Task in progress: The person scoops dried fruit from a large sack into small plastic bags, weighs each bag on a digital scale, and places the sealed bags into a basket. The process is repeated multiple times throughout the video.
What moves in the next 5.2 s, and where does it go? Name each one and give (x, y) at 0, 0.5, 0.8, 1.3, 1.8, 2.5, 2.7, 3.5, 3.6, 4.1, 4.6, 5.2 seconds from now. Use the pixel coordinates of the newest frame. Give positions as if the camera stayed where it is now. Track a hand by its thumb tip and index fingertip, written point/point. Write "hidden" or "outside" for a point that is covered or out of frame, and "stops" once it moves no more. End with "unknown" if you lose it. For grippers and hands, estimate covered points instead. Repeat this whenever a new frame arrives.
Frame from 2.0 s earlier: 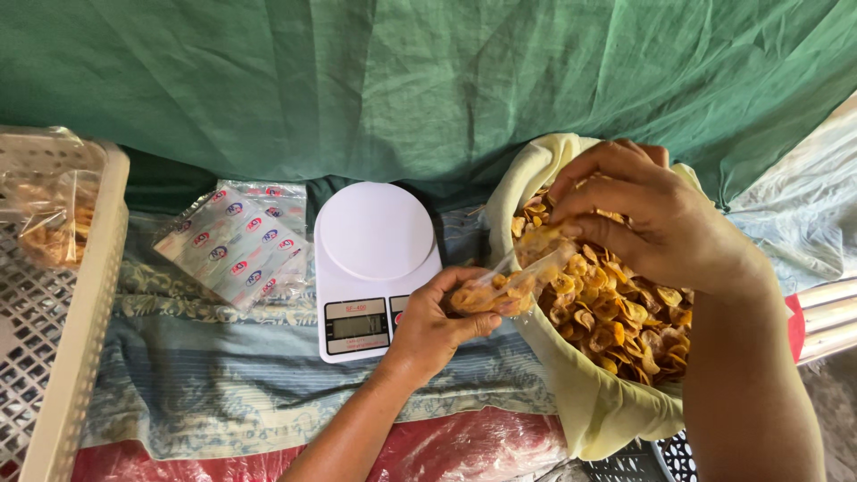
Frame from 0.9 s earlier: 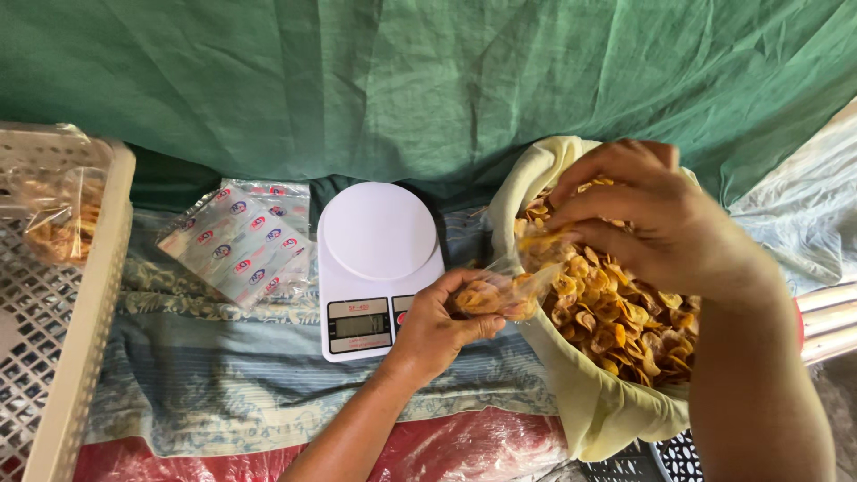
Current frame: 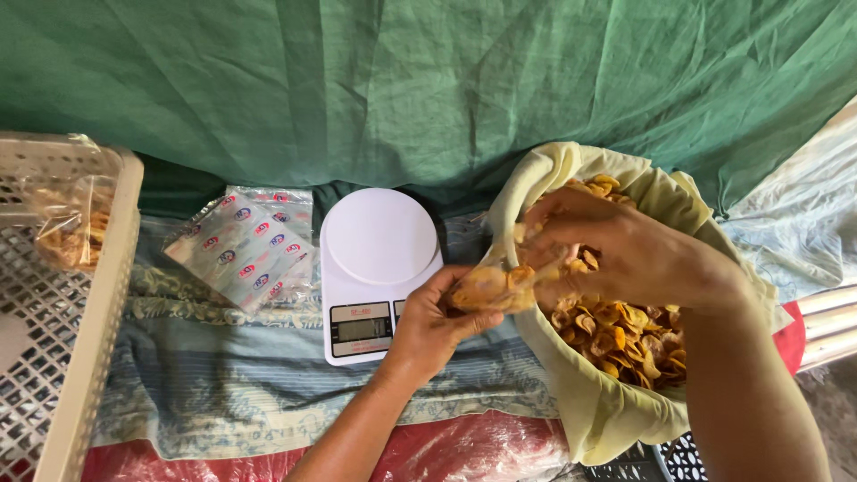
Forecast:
small clear plastic bag of dried fruit chips: (498, 288) (465, 239) (390, 191) (382, 224) (391, 228) stops
left hand: (499, 317)/(488, 279) (545, 400)/(523, 406) (534, 387)/(523, 393) (533, 383)/(521, 378) (537, 386)/(528, 376) (534, 384)/(525, 380) (538, 383)/(530, 374) (532, 385)/(523, 378) (531, 386)/(524, 378) (526, 380)/(525, 362) (533, 385)/(526, 371) (531, 382)/(524, 374)
right hand: (547, 296)/(528, 248) (469, 197)/(475, 193) (415, 216)/(413, 211) (399, 266)/(395, 250) (492, 232)/(493, 211) (553, 265)/(570, 253) (552, 273)/(560, 261) (559, 291)/(565, 276) (550, 279)/(554, 260) (374, 286)/(375, 261) (543, 253)/(543, 234) (565, 279)/(568, 268)

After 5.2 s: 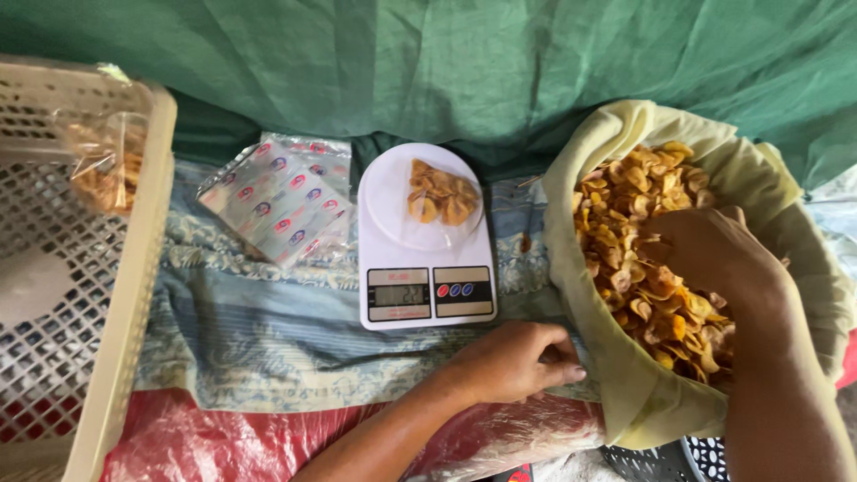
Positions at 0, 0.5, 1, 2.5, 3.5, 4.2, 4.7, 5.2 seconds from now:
right hand: (628, 267)/(631, 254) (630, 271)/(638, 260) (638, 274)/(647, 264) (540, 205)/(520, 183) (572, 189)/(580, 176) (456, 224)/(460, 206) (462, 240)/(466, 236) (625, 183)/(633, 177)

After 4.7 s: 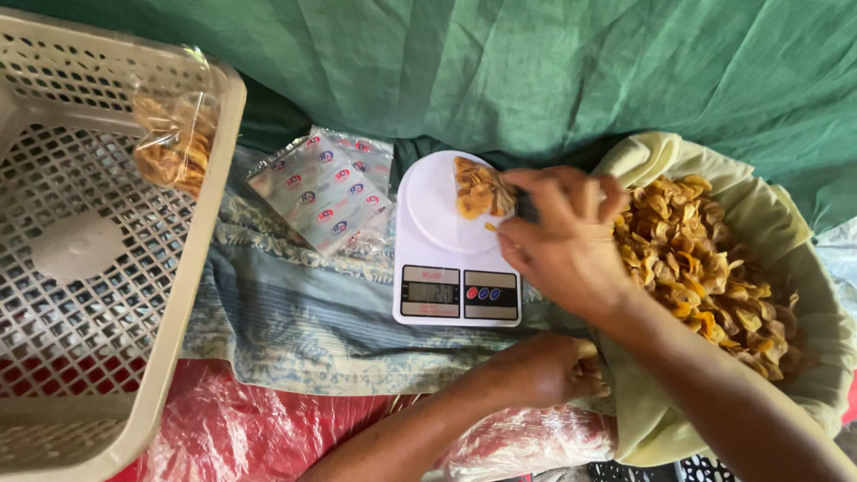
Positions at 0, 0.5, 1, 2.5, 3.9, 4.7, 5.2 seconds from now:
small clear plastic bag of dried fruit chips: (481, 191) (481, 191) (481, 191) (525, 245) (531, 234) (228, 117) (139, 181)
left hand: (601, 395)/(588, 379) (611, 404)/(598, 386) (612, 403)/(597, 385) (539, 275)/(529, 235) (528, 273)/(524, 222) (385, 181)/(387, 177) (380, 180)/(377, 168)
right hand: (509, 246)/(514, 243) (660, 211)/(669, 206) (664, 240)/(666, 232) (583, 257)/(574, 215) (561, 213)/(554, 200) (228, 65)/(227, 35) (126, 145)/(103, 132)

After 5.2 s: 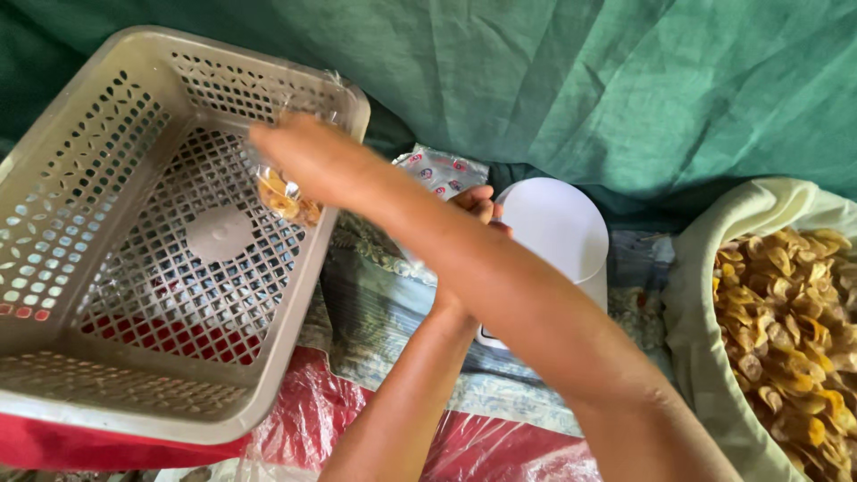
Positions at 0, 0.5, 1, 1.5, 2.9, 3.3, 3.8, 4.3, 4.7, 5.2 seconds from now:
small clear plastic bag: hidden hidden hidden hidden (649, 202) (660, 295) (658, 330) (668, 345) (668, 353) (653, 319)
left hand: (484, 204)/(482, 193) (414, 171)/(412, 158) (442, 213)/(453, 180) (451, 230)/(451, 189) (556, 231)/(574, 208) (632, 305)/(636, 303) (658, 311)/(642, 316) (660, 308)/(641, 311) (648, 310)/(630, 310) (661, 342)/(643, 261)
right hand: (280, 159)/(266, 148) (495, 220)/(483, 213) (467, 243)/(458, 228) (476, 245)/(462, 239) (692, 195)/(677, 200) (745, 287)/(774, 210) (659, 297)/(667, 297) (661, 304)/(664, 302) (657, 303)/(659, 300) (677, 322)/(668, 310)

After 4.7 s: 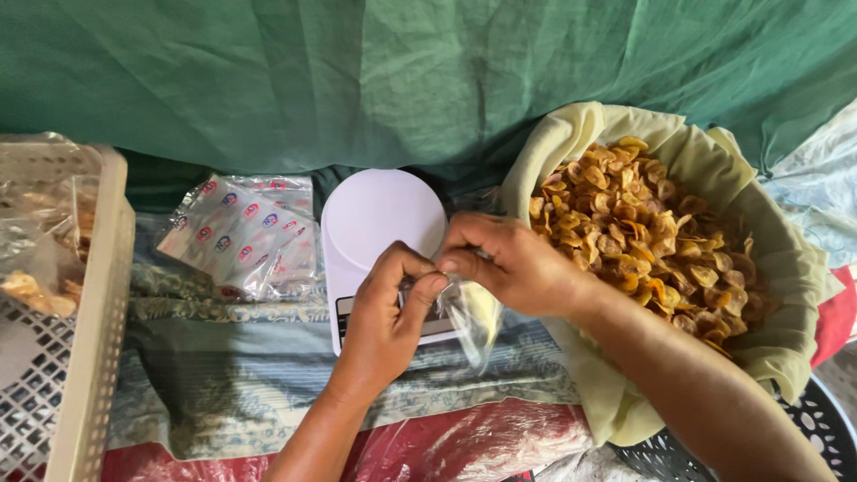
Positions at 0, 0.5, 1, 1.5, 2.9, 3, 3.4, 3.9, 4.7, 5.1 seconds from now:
small clear plastic bag: (469, 311) (447, 283) (451, 267) (463, 240) (481, 302) (487, 299) (519, 288) (530, 288) (525, 301) (528, 305)
pinch of dried fruit chips: hidden hidden hidden hidden hidden hidden hidden hidden (544, 281) (521, 308)
left hand: (439, 277)/(427, 282) (462, 302)/(425, 230) (447, 286)/(443, 269) (452, 315)/(477, 291) (480, 320)/(472, 298) (492, 329)/(480, 298) (507, 311)/(504, 282) (522, 329)/(509, 283) (529, 333)/(514, 291) (516, 312)/(521, 302)
right hand: (445, 266)/(450, 262) (463, 280)/(459, 269) (460, 249)/(468, 251) (502, 225)/(503, 212) (523, 327)/(488, 312) (530, 320)/(502, 309) (612, 215)/(593, 183) (595, 194)/(602, 168) (565, 285)/(557, 266) (549, 300)/(536, 292)

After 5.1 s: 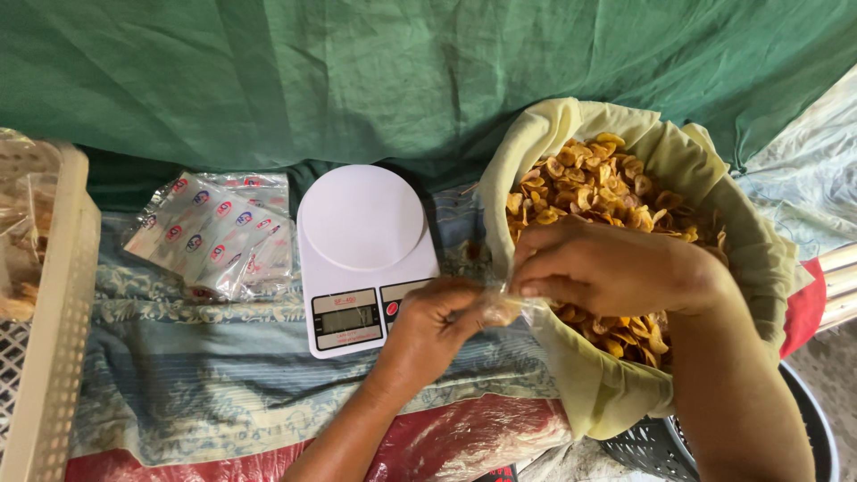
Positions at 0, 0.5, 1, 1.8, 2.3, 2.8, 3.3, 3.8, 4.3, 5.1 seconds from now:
small clear plastic bag: (509, 307) (504, 288) (502, 264) (514, 289) (520, 277) (513, 272) (511, 277) (508, 287) (501, 291) (526, 280)
pinch of dried fruit chips: hidden hidden hidden hidden hidden hidden (594, 209) (532, 245) hidden hidden
left hand: (497, 314)/(502, 303) (495, 312)/(489, 308) (492, 312)/(489, 304) (505, 327)/(496, 316) (500, 313)/(497, 299) (494, 309)/(496, 282) (497, 316)/(495, 286) (502, 320)/(493, 289) (498, 319)/(496, 276) (504, 325)/(508, 302)
right hand: (530, 301)/(517, 293) (548, 284)/(538, 266) (586, 239)/(586, 228) (550, 278)/(531, 263) (589, 231)/(586, 214) (582, 249)/(584, 223) (614, 202)/(607, 191) (553, 239)/(545, 221) (512, 287)/(484, 276) (613, 213)/(614, 200)

